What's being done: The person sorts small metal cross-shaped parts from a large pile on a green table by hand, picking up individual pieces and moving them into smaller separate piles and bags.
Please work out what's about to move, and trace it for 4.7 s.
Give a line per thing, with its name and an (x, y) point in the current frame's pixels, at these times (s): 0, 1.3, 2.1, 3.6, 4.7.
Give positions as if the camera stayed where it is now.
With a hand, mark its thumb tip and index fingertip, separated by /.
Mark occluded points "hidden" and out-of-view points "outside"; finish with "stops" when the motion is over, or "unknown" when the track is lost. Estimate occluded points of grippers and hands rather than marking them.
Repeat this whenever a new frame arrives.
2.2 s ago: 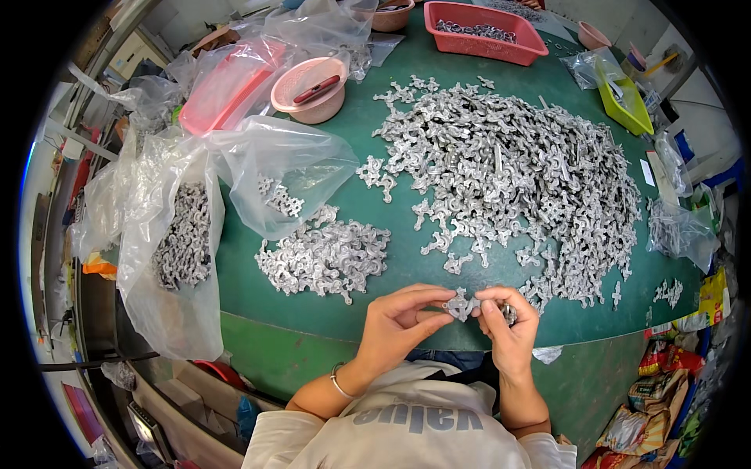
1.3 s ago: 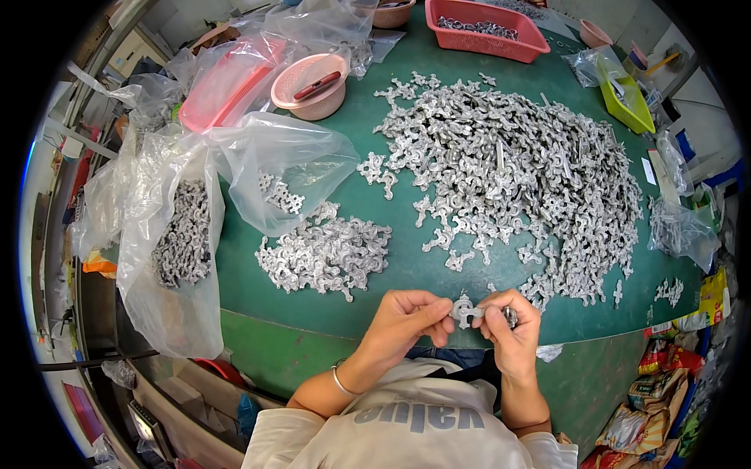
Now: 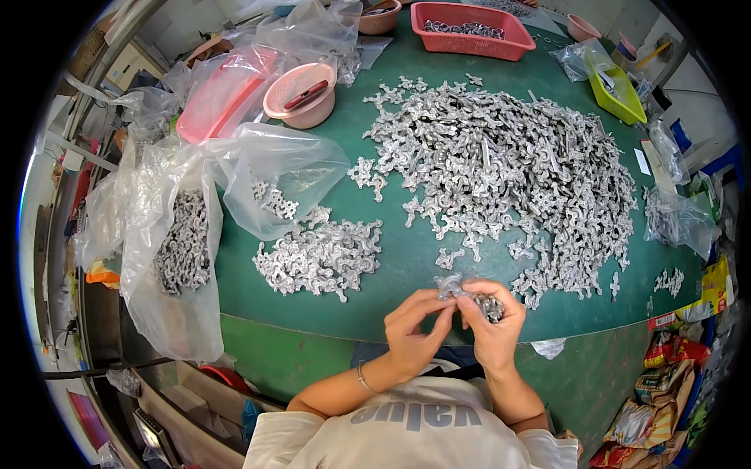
handful of small metal parts: (489, 308) hidden (495, 303) hidden (501, 320)
cross-shaped metal part: (447, 258) (447, 258) (454, 292) hidden hidden
cross-shaped metal part: (473, 243) (473, 243) (473, 243) (476, 247) (450, 310)
left hand: (445, 309)/(449, 298) (315, 254)/(310, 241) (442, 303)/(448, 282) (309, 252)/(304, 237) (433, 308)/(440, 304)
right hand: (461, 298)/(464, 288) (472, 273)/(475, 252) (473, 293)/(470, 297) (486, 259)/(490, 254) (472, 311)/(471, 309)

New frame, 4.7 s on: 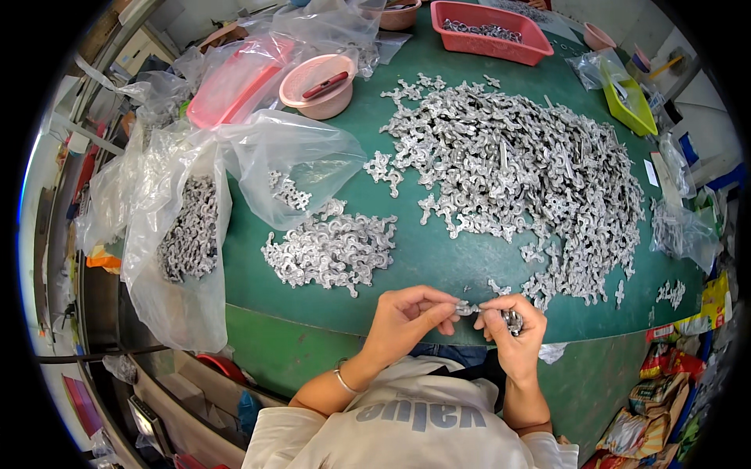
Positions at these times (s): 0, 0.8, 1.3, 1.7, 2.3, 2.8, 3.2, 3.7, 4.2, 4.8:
handful of small metal parts: (513, 321) (580, 303) (547, 308) (519, 311) (528, 328) (528, 332) (533, 306) (539, 271) (534, 295) (526, 334)
cross-shaped metal part: (466, 308) (355, 250) hidden hidden hidden hidden hidden hidden hidden hidden
cross-shaped metal part: (500, 288) (500, 288) (503, 294) (497, 295) (495, 312) (493, 316) hidden hidden hidden hidden
cross-shaped metal part: (532, 252) (532, 252) (532, 252) (532, 252) (532, 252) (532, 252) (532, 252) (526, 255) (474, 305) (480, 314)
left hand: (447, 306)/(454, 302) (340, 251)/(350, 263) (391, 264)/(390, 257) (461, 308)/(466, 286) (473, 324)/(483, 300) (474, 324)/(484, 300) (379, 259)/(384, 251) (354, 259)/(356, 241) (459, 309)/(466, 292) (460, 319)/(470, 300)
right hand: (485, 311)/(484, 309) (561, 287)/(556, 281) (503, 308)/(510, 289) (495, 306)/(495, 289) (499, 322)/(502, 310) (497, 325)/(506, 312) (513, 295)/(518, 282) (527, 266)/(536, 263) (488, 319)/(493, 305) (490, 325)/(502, 311)

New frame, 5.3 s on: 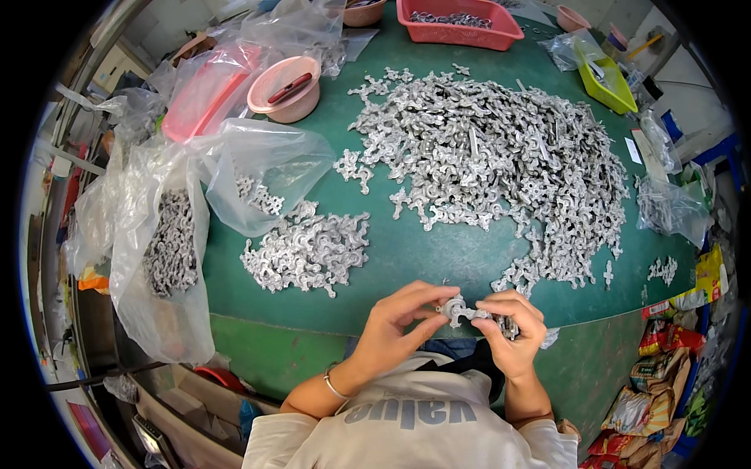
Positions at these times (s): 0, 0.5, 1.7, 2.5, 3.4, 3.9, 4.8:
handful of small metal parts: (507, 327) (507, 342) (542, 304) (495, 335) (511, 328) (512, 331) (547, 292)
left hand: (441, 320)/(454, 292) (448, 319)/(464, 296) (289, 239)/(286, 223) (456, 321)/(467, 292) (448, 309)/(454, 315) (449, 308)/(454, 316) (451, 310)/(462, 303)
right hand: (472, 319)/(482, 306) (467, 338)/(486, 324) (527, 290)/(536, 290) (475, 324)/(483, 311) (490, 311)/(483, 329) (492, 316)/(484, 330) (528, 282)/(538, 275)

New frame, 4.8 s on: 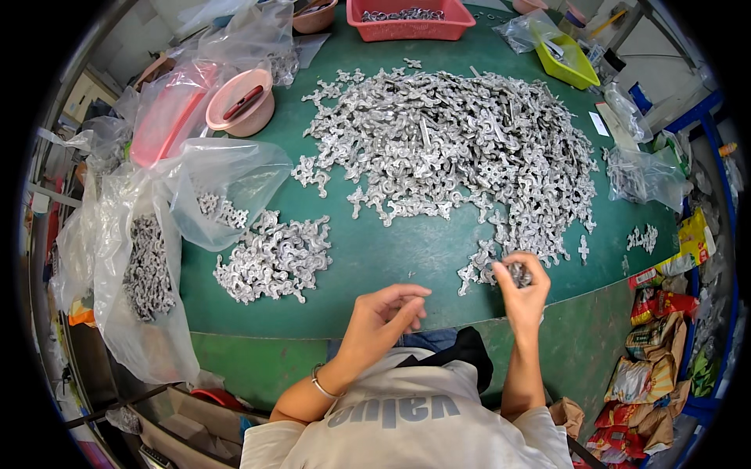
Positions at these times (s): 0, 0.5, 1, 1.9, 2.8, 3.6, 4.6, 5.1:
handful of small metal parts: (519, 274) (497, 292) (478, 322) (488, 325) (485, 321) (482, 313) (474, 302) (469, 296)
cross-shaped metal part: hidden (471, 259) (430, 301) (436, 309) (438, 308) (427, 299) hidden hidden
cross-shaped metal part: hidden hidden hidden hidden hidden hidden (479, 263) (437, 281)
left hand: (418, 303)/(429, 294) (420, 302)/(430, 287) (422, 318)/(428, 284) (429, 330)/(433, 295) (416, 307)/(423, 309) (398, 291)/(404, 303) (317, 273)/(318, 264) (402, 305)/(408, 282)
right hand: (498, 266)/(508, 258) (480, 275)/(484, 268) (448, 316)/(454, 300) (458, 318)/(460, 301) (457, 308)/(458, 305) (460, 301)/(456, 293) (486, 266)/(496, 255) (448, 281)/(456, 276)

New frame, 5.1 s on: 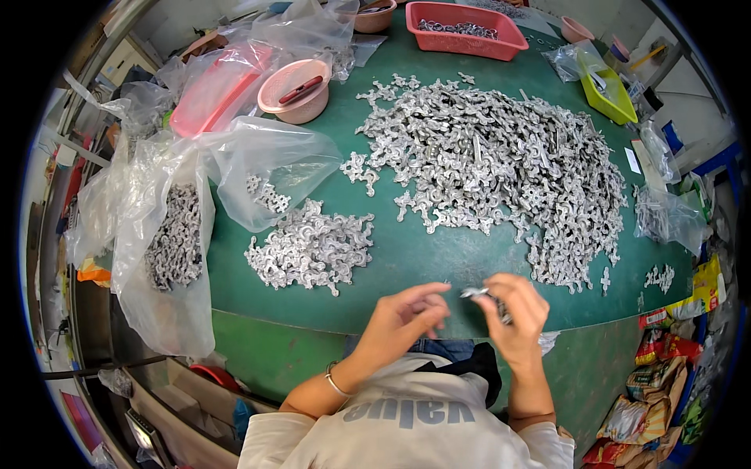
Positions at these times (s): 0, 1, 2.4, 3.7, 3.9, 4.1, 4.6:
handful of small metal parts: (502, 311) (511, 322) (529, 355) stops
cross-shaped metal part: (474, 292) (461, 316) (487, 326) stops
left hand: (438, 310)/(446, 289) (448, 330)/(457, 299) (468, 330)/(482, 307) (471, 330)/(488, 310) (471, 330)/(487, 310) (470, 330)/(486, 311) (468, 327)/(482, 315)
right hand: (484, 293)/(493, 290) (480, 318)/(484, 309) (488, 347)/(506, 335) (486, 356)/(510, 343) (486, 355)/(510, 342) (486, 355)/(510, 342) (492, 351)/(511, 338)

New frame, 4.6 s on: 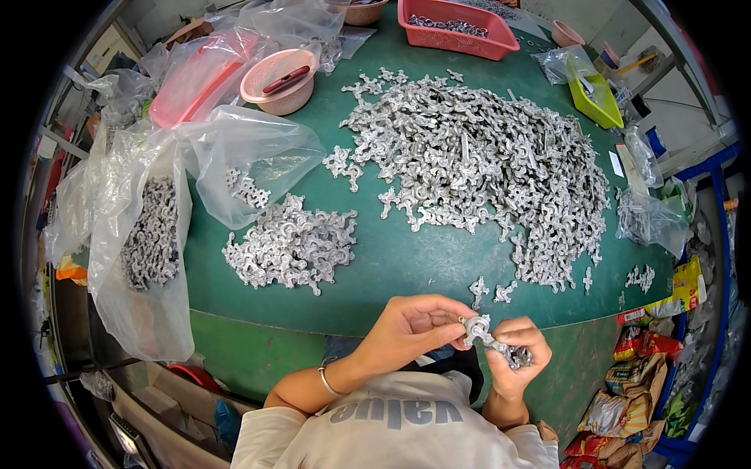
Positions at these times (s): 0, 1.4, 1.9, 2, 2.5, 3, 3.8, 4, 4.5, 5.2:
handful of small metal parts: (520, 356) hidden (501, 307) (498, 309) (486, 323) (494, 324) (501, 337) stops
cross-shaped metal part: (478, 329) (286, 228) hidden hidden hidden hidden hidden hidden hidden hidden
cross-shaped metal part: (479, 290) (479, 290) (481, 294) (479, 291) (460, 310) (461, 310) (461, 322) stops
left hand: (458, 328)/(471, 315) (278, 243)/(275, 238) (305, 256)/(303, 243) (329, 263)/(329, 251) (443, 325)/(454, 294) (443, 325)/(453, 293) (439, 323)/(448, 309) (441, 323)/(449, 311) (443, 316)/(441, 326) (443, 315)/(443, 329)
right hand: (480, 351)/(500, 338) (484, 311)/(502, 288) (481, 300)/(475, 292) (483, 296)/(469, 290) (468, 312)/(451, 312) (475, 317)/(465, 309) (463, 337)/(476, 319) (466, 337)/(477, 321) (478, 322)/(477, 327) (480, 325)/(477, 330)

